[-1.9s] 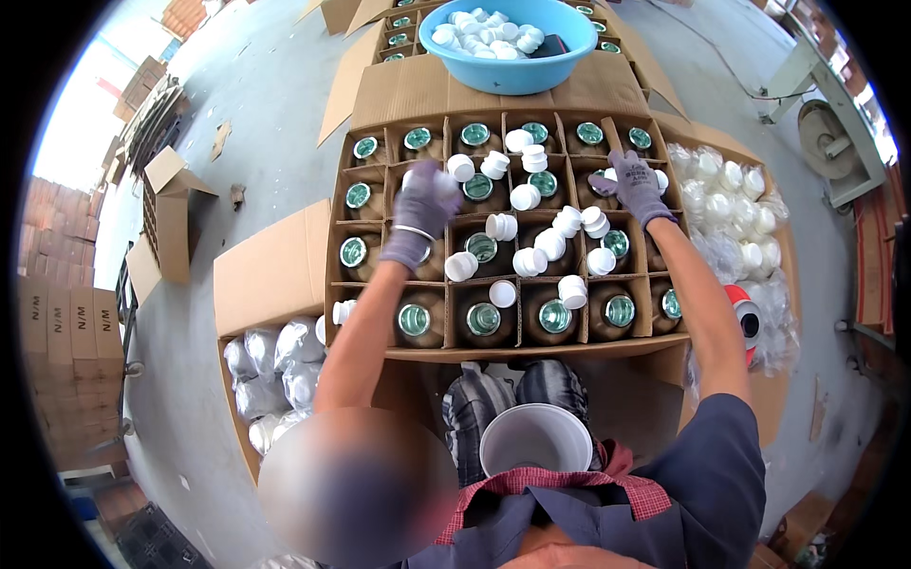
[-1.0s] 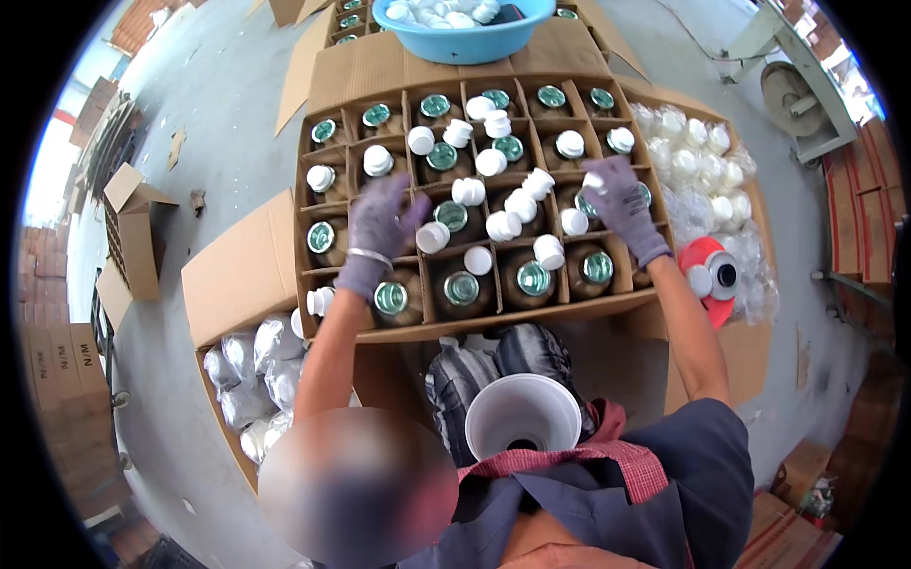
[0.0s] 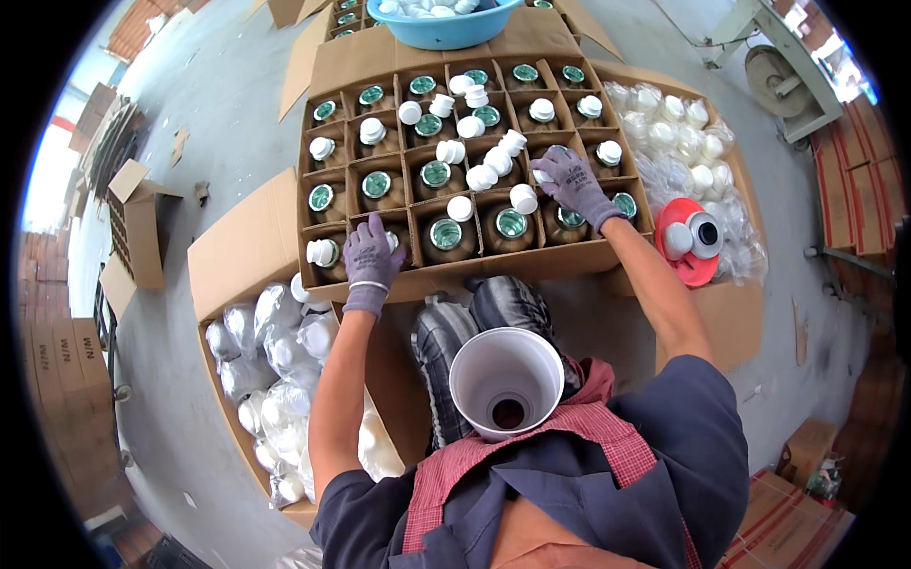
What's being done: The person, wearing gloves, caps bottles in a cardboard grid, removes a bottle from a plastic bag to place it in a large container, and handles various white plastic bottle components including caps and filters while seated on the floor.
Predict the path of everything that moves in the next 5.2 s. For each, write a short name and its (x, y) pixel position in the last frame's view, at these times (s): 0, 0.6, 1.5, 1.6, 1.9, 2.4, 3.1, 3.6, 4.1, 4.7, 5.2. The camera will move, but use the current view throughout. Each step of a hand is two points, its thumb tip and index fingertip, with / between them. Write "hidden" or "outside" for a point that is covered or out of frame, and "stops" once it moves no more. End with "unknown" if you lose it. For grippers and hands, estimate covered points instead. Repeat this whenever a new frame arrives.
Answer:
white bottle cap: (470, 127) (470, 127) (470, 127) (470, 127) (470, 127) (470, 127) (470, 127) (470, 127) (470, 127) (550, 69) (559, 70)
white bottle cap: (450, 151) (450, 151) (450, 151) (450, 151) (450, 151) (450, 151) (450, 151) (450, 151) (450, 151) (442, 159) (438, 168)
white bottle cap: (460, 208) (462, 205) (441, 226) stops
white bottle cap: (481, 176) (481, 176) (481, 176) (481, 176) (474, 174) (619, 201) stops
white bottle cap: (512, 142) (512, 142) (512, 142) (512, 142) (512, 142) (512, 142) (514, 138) (544, 159) (548, 159) stops
white bottle cap: (544, 174) (558, 203) (567, 205) stops
white bottle cap: (524, 199) (524, 199) (488, 210) (504, 211) stops
left hand: (401, 243)/(376, 216) (465, 209)/(458, 188) (315, 247)/(306, 241) (336, 237)/(324, 236) (337, 233)/(323, 231) (476, 213)/(472, 197) (520, 207)/(512, 183) (504, 161)/(496, 135) (516, 178)/(496, 145) (447, 169)/(441, 149) (453, 180)/(437, 166)
right hand: (546, 184)/(535, 164) (549, 216)/(562, 183) (479, 219)/(486, 187) (495, 220)/(493, 190) (487, 176)/(473, 157) (618, 201)/(630, 193) (522, 146)/(510, 123) (538, 172)/(551, 146) (497, 132)/(501, 117) (547, 67)/(554, 59) (556, 82)/(570, 66)

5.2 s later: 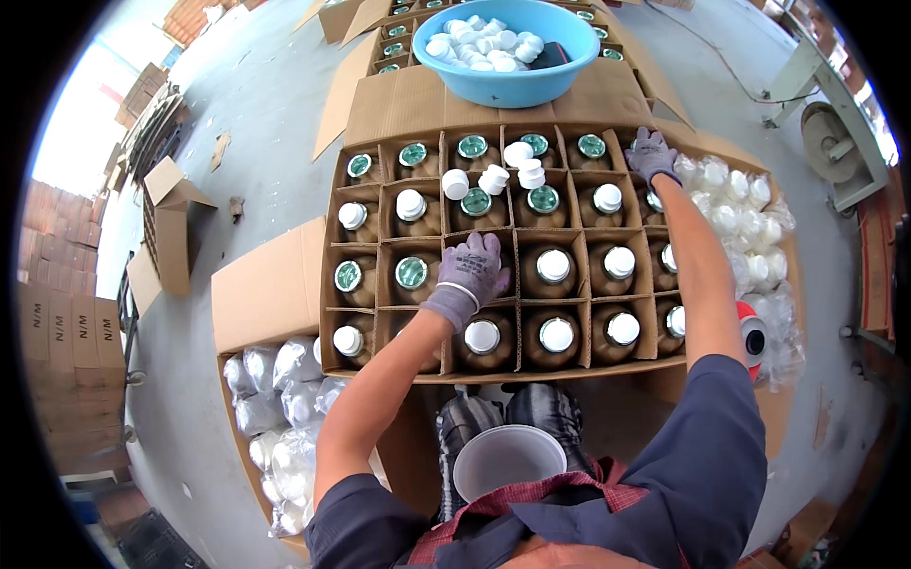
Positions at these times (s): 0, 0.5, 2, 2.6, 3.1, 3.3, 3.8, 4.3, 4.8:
white bottle cap: (455, 184) (459, 193) (410, 272) stops
white bottle cap: (492, 179) (492, 179) (485, 201) (474, 204) stops
white bottle cap: (518, 154) (518, 154) (530, 149) (562, 146) (589, 144) stops
white bottle cap: (531, 174) (529, 176) (543, 199) stops
left hand: (502, 269)/(486, 249) (459, 211)/(464, 180) (499, 208)/(474, 191) (433, 190)/(421, 176) (429, 206)/(423, 181) (437, 203)/(432, 176) (434, 207)/(426, 183) (413, 123)/(399, 116) (381, 158)/(368, 148)
right hand: (626, 153)/(642, 135) (546, 180)/(540, 155) (524, 152)/(528, 135) (575, 149)/(583, 134) (483, 67)/(480, 44) (500, 80)/(494, 54) (492, 72)/(494, 59) (444, 138)/(443, 122) (464, 165)/(459, 147)

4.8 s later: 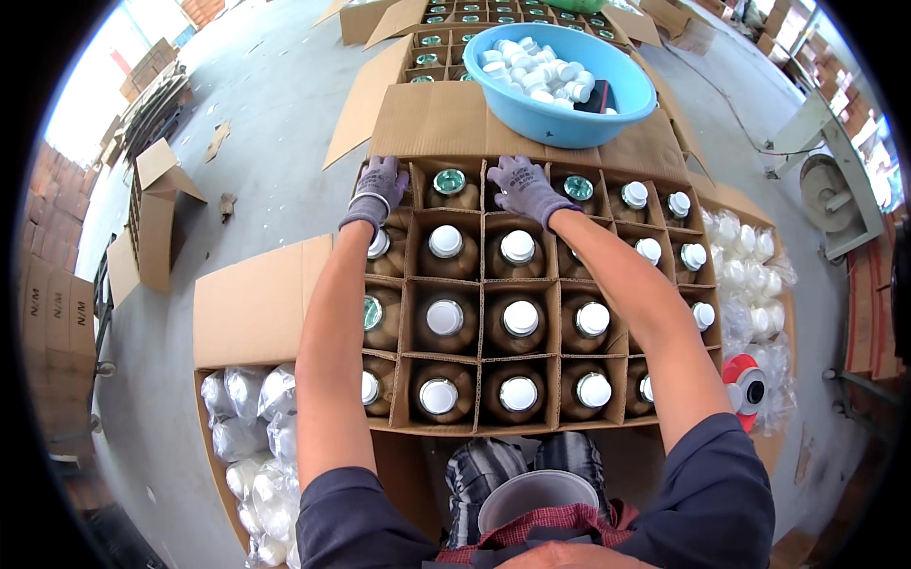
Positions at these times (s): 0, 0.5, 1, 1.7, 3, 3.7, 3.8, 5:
left hand: (408, 175)/(395, 161) (406, 182)/(393, 171) (459, 103)/(461, 108) (472, 196)/(455, 164) (411, 201)/(405, 149) (395, 290)/(387, 271) (396, 290)/(389, 271) (520, 560)/(541, 537)
right hand: (498, 196)/(494, 176) (488, 76)/(480, 58) (463, 115)/(458, 88) (552, 185)/(576, 157) (543, 175)/(543, 177) (442, 317)/(429, 293) (436, 324)/(427, 299) (633, 380)/(646, 353)

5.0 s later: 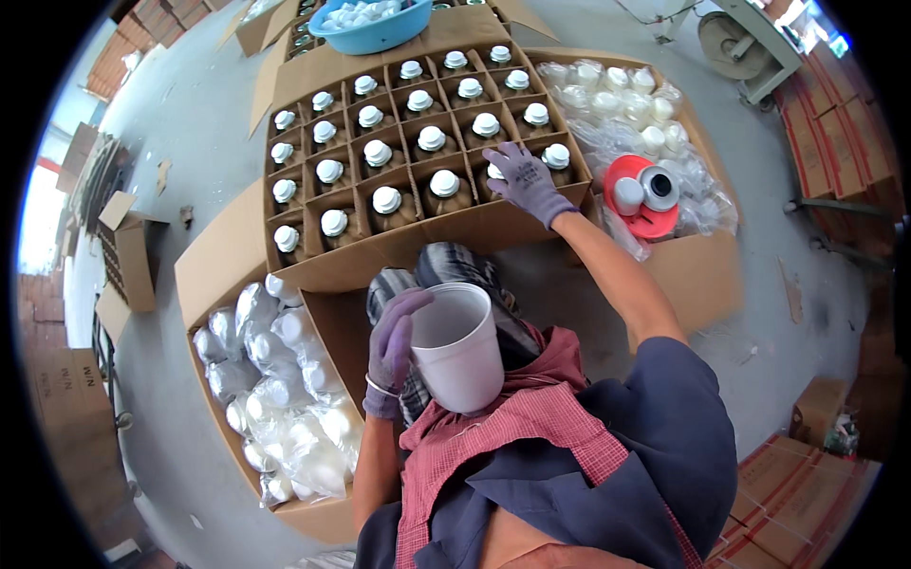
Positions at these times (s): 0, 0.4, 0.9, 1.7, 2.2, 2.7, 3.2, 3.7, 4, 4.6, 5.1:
white plastic thermos shell: (455, 349) (455, 349) (455, 349) (415, 377) (410, 362) (388, 337) (448, 345) (451, 342) (456, 338) (451, 345) (461, 338)
silver glass thermos liner: (501, 185) (495, 159) (397, 203) (421, 302) (434, 349) (443, 309) (444, 313) (445, 316) (445, 318) (444, 328) (450, 321)
red plastic dish: (641, 198) (641, 198) (641, 198) (641, 198) (641, 198) (641, 198) (641, 198) (639, 190) (609, 119) (404, 137) (413, 129)
round thermos base with black center: (658, 188) (658, 188) (658, 188) (658, 188) (658, 188) (658, 188) (658, 188) (656, 175) (638, 100) (425, 119) (392, 141)
white thermos cup lid: (628, 195) (628, 195) (628, 195) (628, 195) (628, 195) (628, 195) (628, 195) (622, 189) (591, 126) (378, 148) (388, 137)
red pronged wrench: hidden hidden hidden hidden hidden hidden hidden (647, 211) (618, 149) (421, 161) (424, 152)
white bottle cap: (497, 172) (508, 133) (501, 198) (455, 300) (434, 346) (452, 301) hidden hidden hidden hidden hidden
left hand: (406, 322)/(425, 302) (390, 256)/(394, 236) (370, 228)/(325, 176) (391, 392)/(378, 370) (427, 371)/(419, 348) (369, 356)/(364, 340) (456, 317)/(439, 309) (453, 313)/(440, 305) (460, 308)/(451, 301) (460, 314)/(440, 315) (397, 227)/(387, 204)
right hand: (496, 182)/(493, 156) (498, 145)/(504, 119) (482, 198)/(476, 170) (472, 395)/(451, 321) (443, 400)/(401, 315) (448, 365)/(433, 267) (582, 223)/(584, 212) (667, 215)/(667, 214) (659, 157)/(653, 159) (453, 136)/(458, 107) (421, 156)/(403, 114)

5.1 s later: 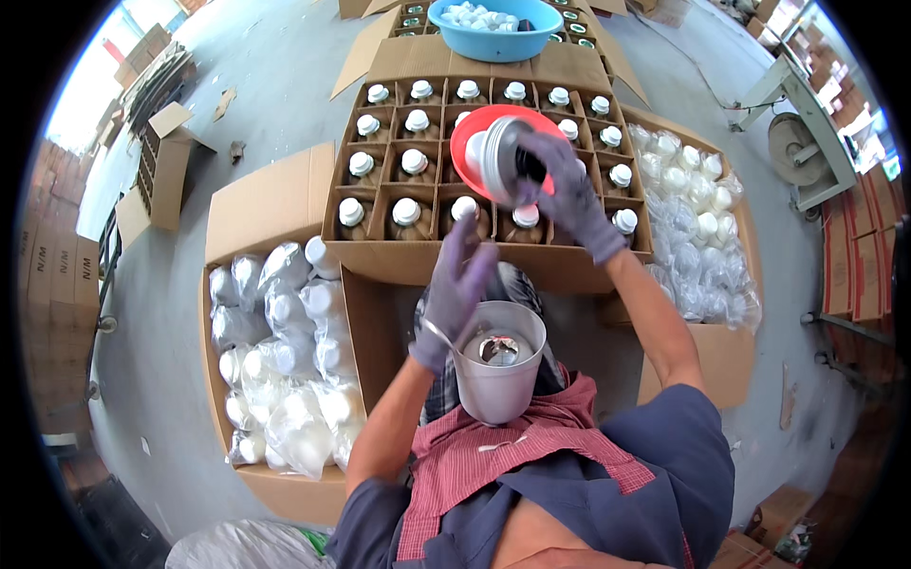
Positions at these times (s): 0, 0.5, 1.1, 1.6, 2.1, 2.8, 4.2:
white plastic thermos shell: (497, 363) (497, 363) (497, 363) (504, 374) (514, 380) (548, 357) (431, 345)
round thermos base with black center: (508, 161) (508, 245) (547, 248) (524, 337) (547, 356) (613, 368) (460, 309)
left hand: (491, 245)/(479, 217) (489, 260)/(503, 220) (545, 280)/(552, 235) (500, 375)/(523, 331) (487, 342)/(496, 318) (529, 370)/(548, 347) (374, 335)/(380, 325)
right hand: (525, 184)/(525, 140) (536, 236)/(515, 233) (516, 257)/(515, 212) (524, 284)/(510, 278) (538, 346)/(524, 313) (595, 321)/(576, 314) (516, 173)/(527, 160)

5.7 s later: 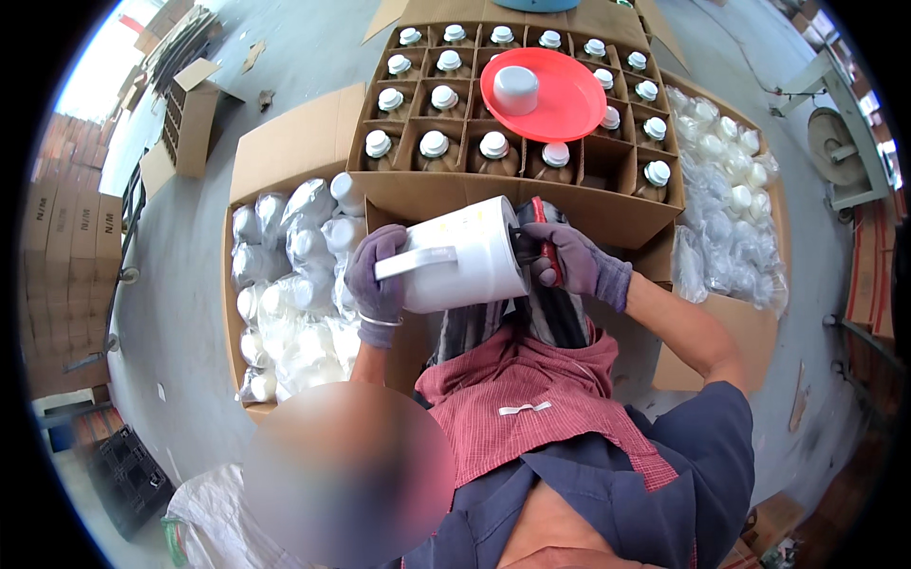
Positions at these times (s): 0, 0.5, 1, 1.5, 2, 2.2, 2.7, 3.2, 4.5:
white plastic thermos shell: (455, 257) (411, 245) (384, 160) (509, 304) (501, 324) (494, 319) (494, 319) (494, 319) (487, 332)
round thermos base with black center: (512, 246) (387, 183) (327, 161) hidden hidden hidden hidden hidden hidden
white thermos cup lid: (515, 90) (515, 90) (480, 151) (530, 213) (489, 249) (471, 249) (471, 249) (471, 249) (443, 272)
red pronged wrench: (545, 242) (555, 103) (563, 111) stops
clear plastic bag: hidden hidden (299, 211) (299, 211) (299, 211) (318, 202) (314, 180) (404, 117) (466, 320)
left hand: (387, 242)/(395, 236) (385, 286)/(398, 269) (407, 206)/(416, 183) (493, 236)/(505, 210) (317, 234)/(296, 226) (328, 207)/(298, 204) (292, 132)/(307, 125) (396, 180)/(391, 161) (424, 342)/(429, 334)
right hand: (525, 223)/(520, 241) (543, 111)/(551, 87) (487, 190)/(486, 120) (530, 192)/(519, 201) (495, 220)/(486, 219) (507, 192)/(503, 199) (367, 162)/(371, 149) (459, 58)/(428, 72) (555, 377)/(548, 370)

